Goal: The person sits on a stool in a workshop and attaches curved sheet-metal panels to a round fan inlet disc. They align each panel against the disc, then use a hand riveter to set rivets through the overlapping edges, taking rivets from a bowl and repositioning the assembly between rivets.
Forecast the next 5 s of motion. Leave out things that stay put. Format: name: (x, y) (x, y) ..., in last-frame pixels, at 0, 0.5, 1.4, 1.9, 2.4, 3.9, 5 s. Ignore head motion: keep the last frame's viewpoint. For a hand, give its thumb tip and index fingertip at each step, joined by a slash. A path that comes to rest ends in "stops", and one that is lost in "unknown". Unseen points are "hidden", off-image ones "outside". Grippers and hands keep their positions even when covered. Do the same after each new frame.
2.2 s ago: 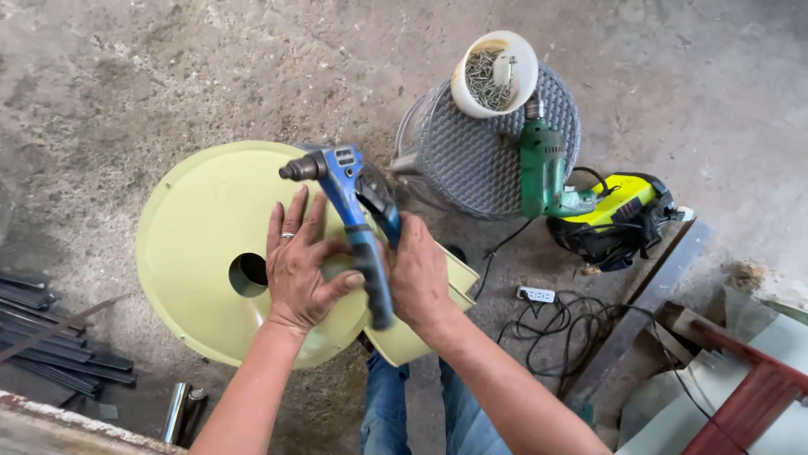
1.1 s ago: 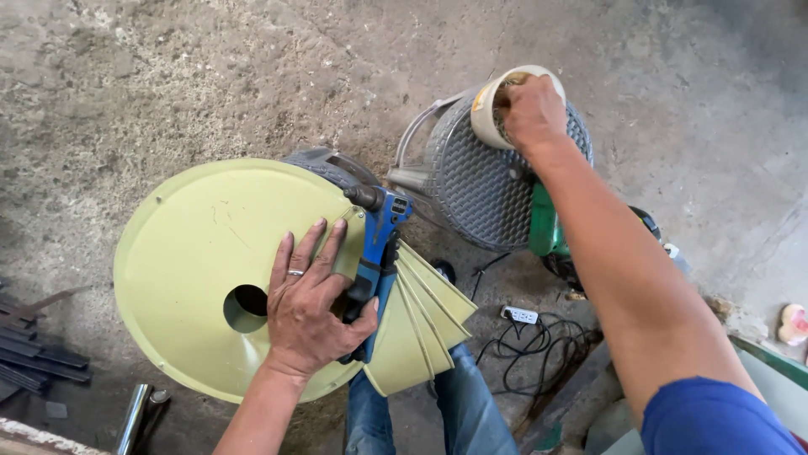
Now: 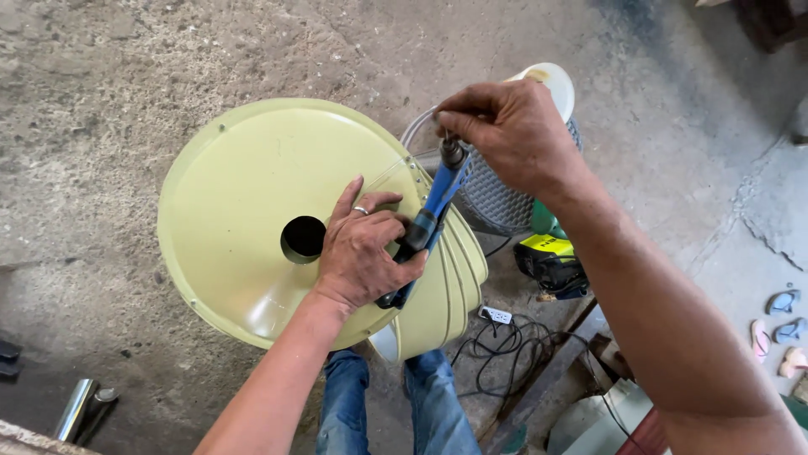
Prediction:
blue hand riveter: (434, 209) (434, 205) (441, 196) (456, 205) (534, 245) (514, 157) (514, 157)
green electric drill: (543, 217) (543, 217) (543, 217) (543, 217) (543, 217) (573, 180) (673, 349)
pale green metal disc with curved panels: (294, 224) (295, 222) (305, 221) (315, 220) (330, 224) (350, 217) (331, 215)
small silver rivet: (447, 131) (449, 131) (433, 119) (420, 119) (531, 195) (494, 131) (494, 131)
left hand: (420, 255)/(399, 243) (419, 254)/(399, 244) (425, 252)/(407, 239) (435, 264)/(419, 246) (447, 263)/(427, 250) (464, 249)/(420, 179) (452, 245)/(446, 211)
right hand: (448, 120)/(442, 112) (446, 120)/(442, 111) (452, 220)/(455, 191) (460, 221)/(461, 198) (539, 234)/(497, 223) (554, 188)/(596, 181) (699, 400)/(711, 334)

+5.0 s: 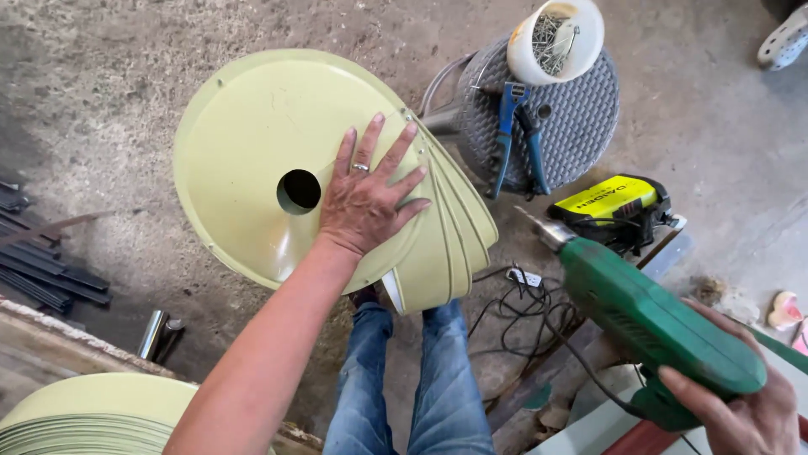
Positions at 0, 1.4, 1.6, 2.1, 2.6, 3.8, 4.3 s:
green electric drill: (650, 322) (513, 201) (490, 171) (482, 173) (471, 173) (730, 320) (580, 148)
pale green metal disc with curved panels: (303, 172) (297, 176) (298, 179) (300, 180) (299, 179) (291, 174) (320, 185)
left hand: (426, 206)/(421, 171) (432, 216)/(398, 132) (433, 216)/(399, 134) (433, 215)/(397, 134) (431, 215)/(399, 134) (422, 221)/(417, 166) (430, 225)/(407, 150)
right hand: (666, 373)/(689, 308) (519, 240)/(545, 181) (506, 215)/(526, 149) (499, 213)/(515, 141) (481, 215)/(506, 145) (721, 327)/(690, 261) (554, 167)/(618, 140)

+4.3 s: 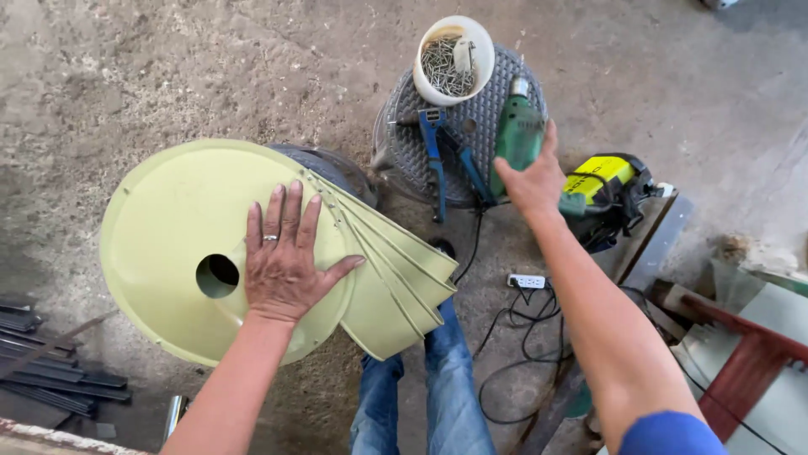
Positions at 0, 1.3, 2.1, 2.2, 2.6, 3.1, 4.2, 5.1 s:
blue hand riveter: (439, 149) (402, 198) (335, 244) (329, 245) (335, 242) (372, 252) (374, 266) (360, 274)
pale green metal disc with curved panels: (230, 253) (215, 251) (208, 261) (208, 260) (195, 267) stops
small silver rivet: (393, 123) (340, 220) (283, 253) (279, 254) hidden hidden hidden hidden
left hand: (362, 262)/(314, 196) (357, 263)/(310, 200) (347, 271)/(305, 208) (346, 271)/(304, 208) (343, 275)/(298, 205) (341, 263)/(324, 223) (352, 267)/(330, 222) (347, 265)/(320, 223)
right hand: (498, 164)/(558, 121) (415, 221)/(432, 174) (374, 255)/(362, 226) (369, 255)/(358, 236) (373, 249)/(375, 240) (406, 291)/(406, 237) (391, 317)/(401, 302) (384, 331)/(410, 283)

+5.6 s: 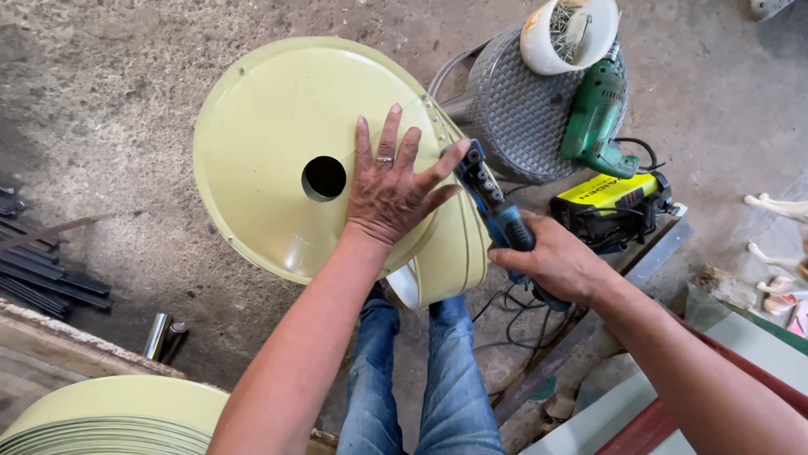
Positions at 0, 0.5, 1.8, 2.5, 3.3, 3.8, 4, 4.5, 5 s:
blue hand riveter: (495, 205) (492, 208) (593, 194) (478, 167) (476, 173) (468, 175) (472, 173) (471, 178) (470, 180)
pale green metal disc with curved panels: (323, 161) (324, 164) (326, 161) (388, 162) (348, 152) (339, 162) (343, 164) (332, 169) (332, 171)
small silver rivet: hidden hidden hidden hidden hidden (589, 32) (510, 68) (474, 103) (464, 103)
left hand: (456, 191)/(468, 142) (457, 192)/(465, 143) (466, 202)/(440, 135) (497, 213)/(465, 185) (469, 208)/(454, 195) (463, 208)/(449, 193) (465, 209)/(451, 191) (462, 215)/(444, 198) (461, 215)/(445, 197)
right hand: (495, 257)/(495, 242) (496, 259)/(526, 217) (594, 233)/(611, 233) (478, 214)/(484, 231) (570, 46)/(566, 46) (587, 41)/(588, 34) (528, 67)/(525, 63) (478, 94)/(472, 86) (474, 99)/(463, 90)

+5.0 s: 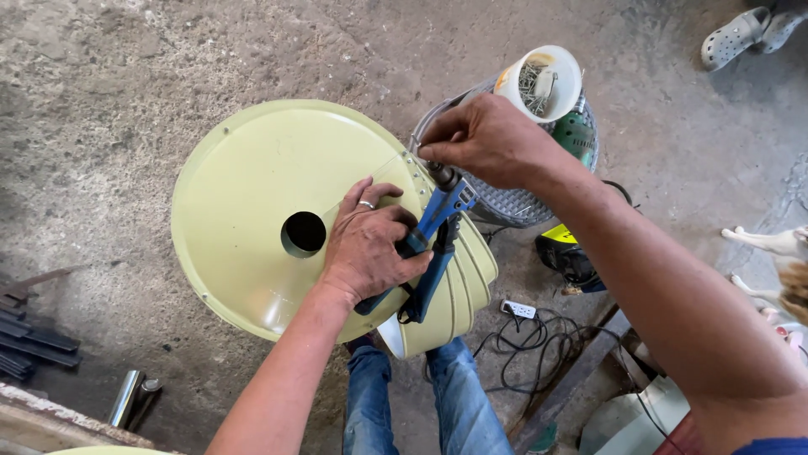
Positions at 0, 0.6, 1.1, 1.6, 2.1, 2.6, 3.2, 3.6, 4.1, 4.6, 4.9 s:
blue hand riveter: (434, 225) (433, 224) (424, 210) (486, 233) (536, 231) (539, 227) (505, 180) (498, 172) (528, 162) stops
pale green metal disc with curved panels: (300, 221) (299, 219) (300, 217) (309, 219) (333, 214) (342, 216) (353, 207) (355, 204) (336, 214) (328, 220) (334, 225)
small silver rivet: hidden hidden hidden (433, 211) (447, 209) stops
small silver rivet: (422, 157) (421, 153) (386, 143) (448, 182) (527, 166) (552, 163) (469, 136) (464, 140) (486, 131) stops
left hand: (427, 259)/(412, 242) (426, 259)/(410, 242) (418, 254)/(401, 238) (438, 261)/(408, 249) (449, 252)/(419, 248) (453, 252)/(423, 250) (457, 244)/(428, 244) (450, 239)/(429, 241) (445, 232)/(428, 233) (405, 331)/(416, 341) (399, 306)/(404, 294)
right hand: (430, 154)/(421, 144) (443, 177)/(437, 153) (441, 237)/(447, 212) (493, 227)/(485, 208) (546, 221)/(519, 209) (547, 212)/(507, 205) (516, 169)/(522, 161) (514, 169)/(531, 146) (438, 234)/(450, 209) (441, 236)/(455, 213) (446, 239)/(457, 213)

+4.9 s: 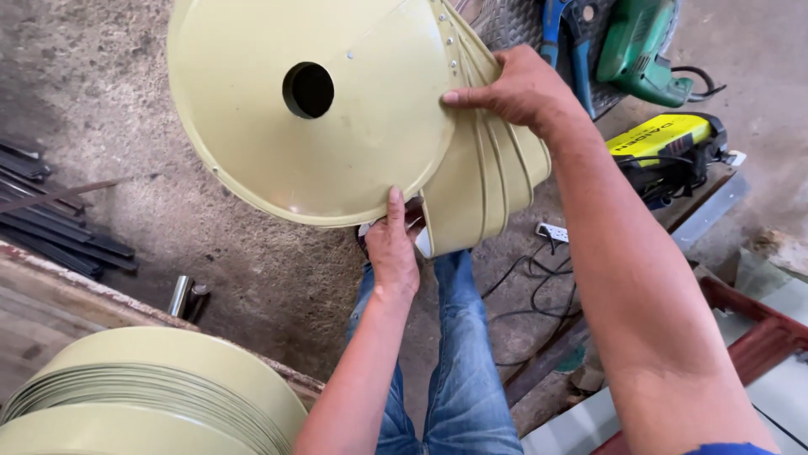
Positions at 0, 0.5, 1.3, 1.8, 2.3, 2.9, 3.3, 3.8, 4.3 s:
pale green metal disc with curved panels: (312, 86) (320, 90) (322, 97) (327, 97) (340, 89) (320, 81) (301, 87) stops
small silver rivet: (453, 64) (456, 55) (452, 55) (458, 57) (468, 56) (449, 48) (432, 57) stops
left hand: (392, 191)/(402, 185) (401, 187)/(421, 193) (402, 186)/(424, 191) (403, 188)/(424, 188) (401, 186)/(427, 189) (387, 184)/(412, 182) (378, 188)/(400, 184) stops
right hand: (445, 101)/(464, 81) (523, 151)/(540, 153) (450, 238)/(513, 173) (451, 241)/(516, 165) (453, 245)/(523, 168) (447, 231)/(502, 162) (501, 149)/(507, 110) (480, 110)/(456, 71) (475, 109)/(446, 67)

